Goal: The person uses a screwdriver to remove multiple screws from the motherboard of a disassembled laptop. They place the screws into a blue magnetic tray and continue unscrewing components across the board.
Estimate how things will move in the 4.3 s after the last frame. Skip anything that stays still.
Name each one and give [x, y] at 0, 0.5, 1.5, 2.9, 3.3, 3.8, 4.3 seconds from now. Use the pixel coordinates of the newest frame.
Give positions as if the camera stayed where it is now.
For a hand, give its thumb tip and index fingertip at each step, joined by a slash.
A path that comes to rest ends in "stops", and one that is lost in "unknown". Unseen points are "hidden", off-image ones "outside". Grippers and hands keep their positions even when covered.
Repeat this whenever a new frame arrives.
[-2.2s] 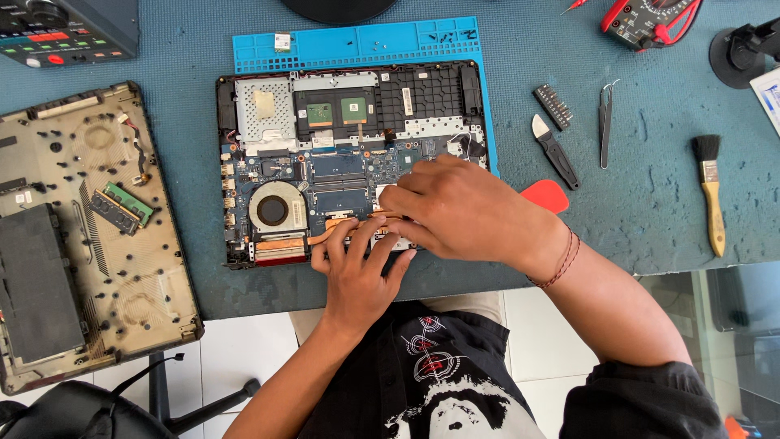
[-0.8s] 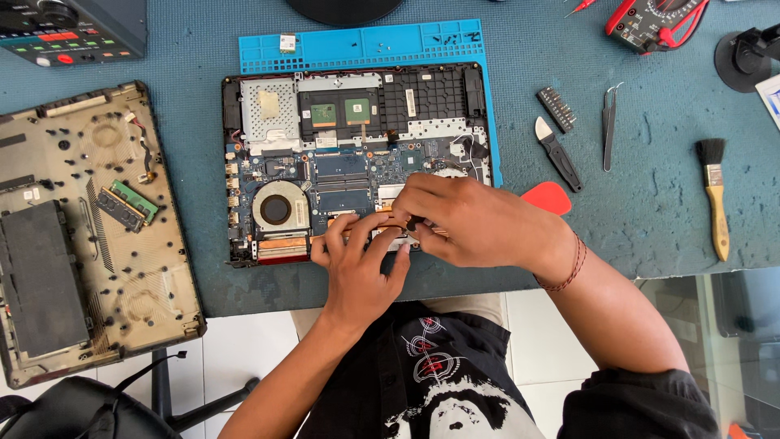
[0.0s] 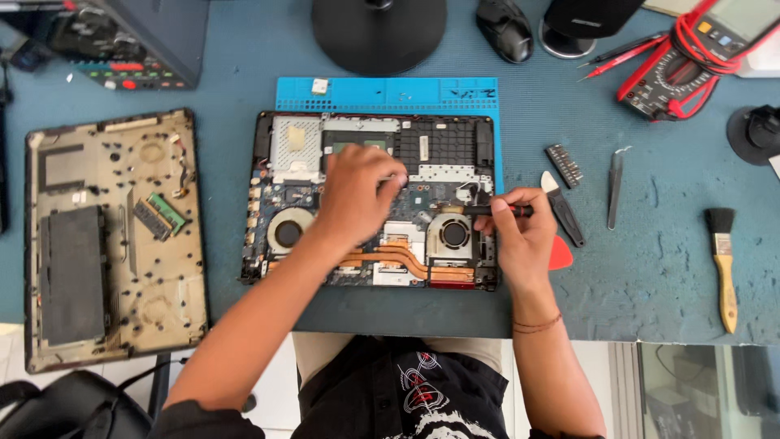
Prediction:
black screwdriver with red cap and brass collar: [497, 210] [492, 209] [502, 210] [328, 226] hidden hidden hidden
left hand: [400, 182]/[403, 178] [400, 100]/[402, 101] [216, 265]/[221, 265] [354, 280]/[319, 252] [353, 279]/[322, 255] [348, 276]/[320, 255] [347, 275]/[320, 255]
right hand: [500, 202]/[507, 202] [492, 203]/[498, 202] [522, 195]/[523, 199] [317, 221]/[327, 219] [282, 239]/[301, 242] [301, 253]/[303, 247] [296, 253]/[305, 247]

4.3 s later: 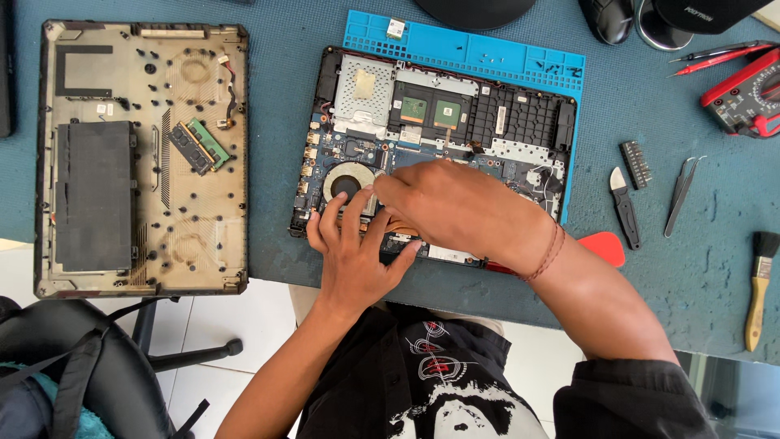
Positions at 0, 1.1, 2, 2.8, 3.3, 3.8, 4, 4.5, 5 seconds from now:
right hand: [390, 210]/[399, 205] [397, 211]/[383, 200] [396, 205]/[389, 194] [399, 193]/[395, 188] [396, 200]/[392, 193] [403, 203]/[389, 198] [398, 193]/[400, 185] [403, 199]/[397, 188] [409, 203]/[406, 184]

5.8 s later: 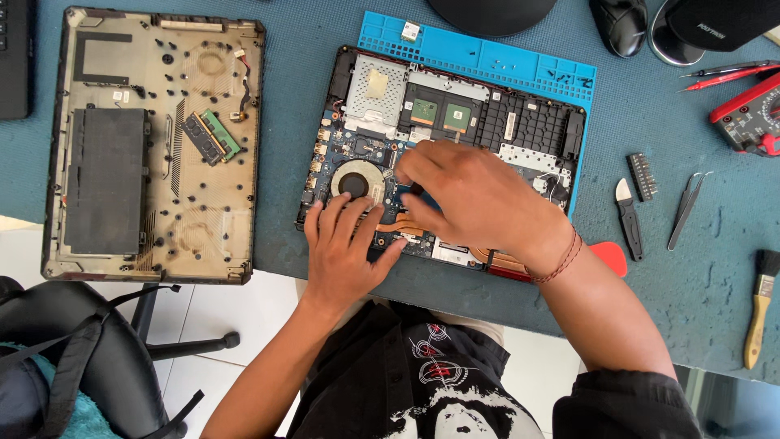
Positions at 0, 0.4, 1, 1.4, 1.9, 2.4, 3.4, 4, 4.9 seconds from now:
black screwdriver with red cap and brass collar: [414, 190] [416, 187] [411, 194] [412, 194] [416, 189] [417, 189] [421, 186] [468, 189] [529, 189]
tiny black screw: hidden hidden hidden hidden hidden hidden hidden [417, 209] [471, 200]
left hand: [404, 239]/[381, 207] [407, 240]/[388, 208] [405, 238]/[389, 208] [404, 237]/[390, 208] [405, 239]/[390, 208] [401, 241]/[390, 223] [400, 236]/[390, 221] [417, 215]/[413, 207] [466, 204]/[468, 199]
right hand: [409, 197]/[411, 184] [410, 194]/[416, 183] [406, 202]/[404, 188] [406, 202]/[408, 190] [410, 192]/[411, 182] [408, 197]/[410, 180] [416, 190]/[418, 180] [479, 176]/[487, 173] [547, 174]/[552, 175]

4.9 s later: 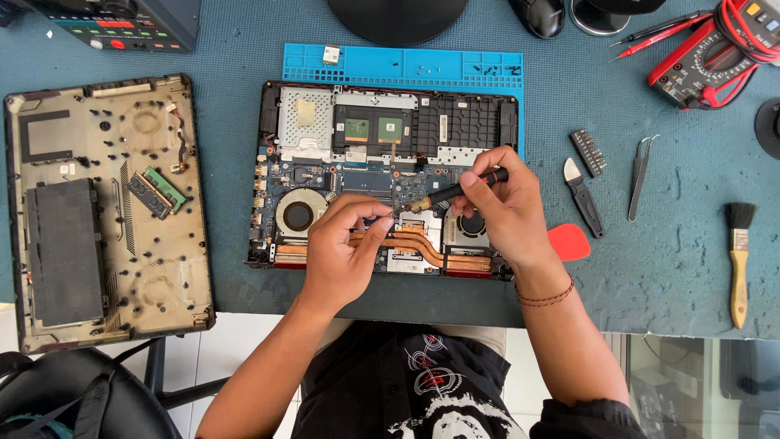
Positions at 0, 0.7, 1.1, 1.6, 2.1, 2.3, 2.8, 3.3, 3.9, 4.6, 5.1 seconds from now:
black screwdriver with red cap and brass collar: [453, 190] [514, 161] [509, 163] [505, 173] [406, 207] [397, 204] [386, 203] [373, 211] hidden hidden hidden
left hand: [388, 218]/[389, 213] [440, 67]/[445, 65] [440, 73]/[445, 72] [372, 148]/[385, 126] [391, 263]/[371, 214] [385, 259]/[368, 214] [383, 258]/[371, 219] [382, 259]/[369, 221] [371, 268]/[362, 229] [373, 264]/[363, 239] [368, 264]/[363, 236]
right hand: [466, 173]/[473, 173] [529, 151]/[532, 155] [524, 153]/[528, 157] [511, 162]/[522, 165] [403, 204]/[408, 194] [389, 204]/[398, 195] [376, 205]/[381, 199] [361, 208]/[372, 207] [350, 234]/[356, 227] [351, 224]/[357, 216] [351, 220]/[354, 207]

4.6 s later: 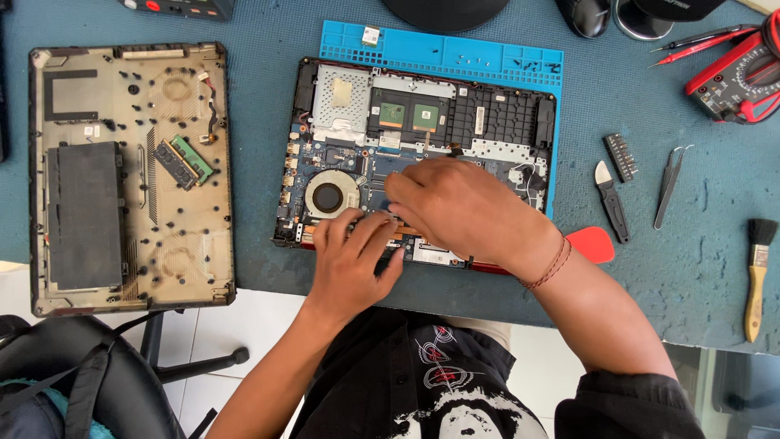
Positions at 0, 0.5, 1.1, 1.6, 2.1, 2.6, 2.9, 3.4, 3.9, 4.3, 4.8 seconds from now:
right hand: [394, 207]/[400, 199] [394, 203]/[397, 190] [395, 206]/[397, 195] [398, 202]/[406, 193] [404, 211]/[404, 194] [405, 202]/[416, 197] [399, 211]/[410, 202] [411, 203]/[420, 197] [404, 211]/[403, 202] [403, 214]/[396, 204] [400, 207]/[407, 196]

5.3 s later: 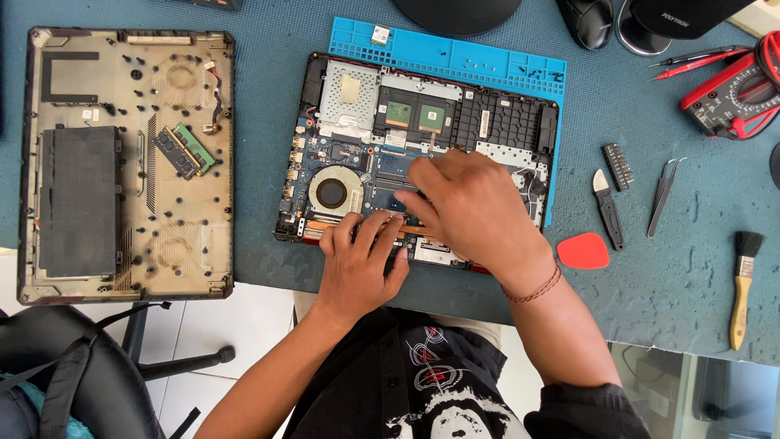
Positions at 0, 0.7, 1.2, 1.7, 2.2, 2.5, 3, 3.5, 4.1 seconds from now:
black screwdriver with red cap and brass collar: hidden hidden [422, 200] [426, 203] [435, 197] [441, 193] [450, 187] [539, 171] [579, 180]
tiny black screw: hidden hidden hidden hidden hidden hidden [411, 208] [462, 149] hidden
left hand: [404, 249]/[400, 219] [404, 249]/[400, 218] [397, 216]/[391, 220] [400, 216]/[397, 219] [402, 218]/[394, 216] [402, 221]/[396, 215] [407, 215]/[408, 212] [457, 154]/[456, 151] [490, 74]/[490, 72]
right hand: [405, 194]/[423, 188] [411, 193]/[428, 187] [420, 201]/[423, 193] [416, 210]/[411, 191] [416, 194]/[421, 188] [414, 194]/[424, 188] [454, 178]/[465, 171] [559, 164]/[569, 169] [596, 172]/[603, 181]

